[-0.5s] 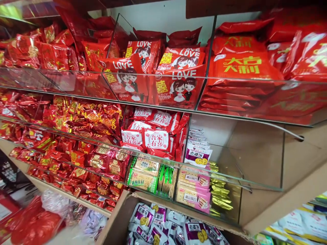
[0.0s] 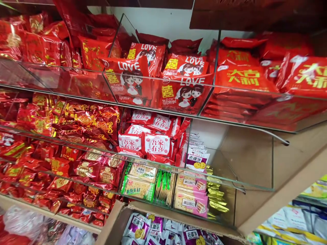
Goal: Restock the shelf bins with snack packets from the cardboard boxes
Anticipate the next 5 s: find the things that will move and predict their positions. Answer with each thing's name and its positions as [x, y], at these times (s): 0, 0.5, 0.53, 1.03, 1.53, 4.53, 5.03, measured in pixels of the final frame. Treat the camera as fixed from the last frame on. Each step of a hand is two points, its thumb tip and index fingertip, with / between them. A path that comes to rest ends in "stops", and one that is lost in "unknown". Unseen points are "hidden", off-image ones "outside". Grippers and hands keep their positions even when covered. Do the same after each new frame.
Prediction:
bunch of purple and white snack packets: hidden [194, 244] outside [192, 244] [192, 235] hidden hidden

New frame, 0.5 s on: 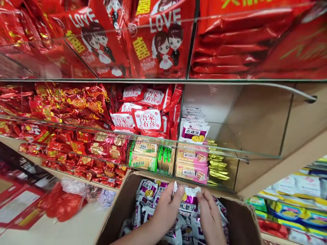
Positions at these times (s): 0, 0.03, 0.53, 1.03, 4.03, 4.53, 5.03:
bunch of purple and white snack packets: [188, 201] [188, 203] [185, 201] [185, 195] hidden hidden [175, 198]
left hand: [183, 187]/[188, 189] [184, 187]/[189, 189] [174, 181]/[177, 197] [174, 183]/[178, 183] unknown
right hand: [198, 192]/[192, 196] [198, 190]/[193, 194] [198, 187]/[192, 193] [200, 185]/[193, 185] unknown

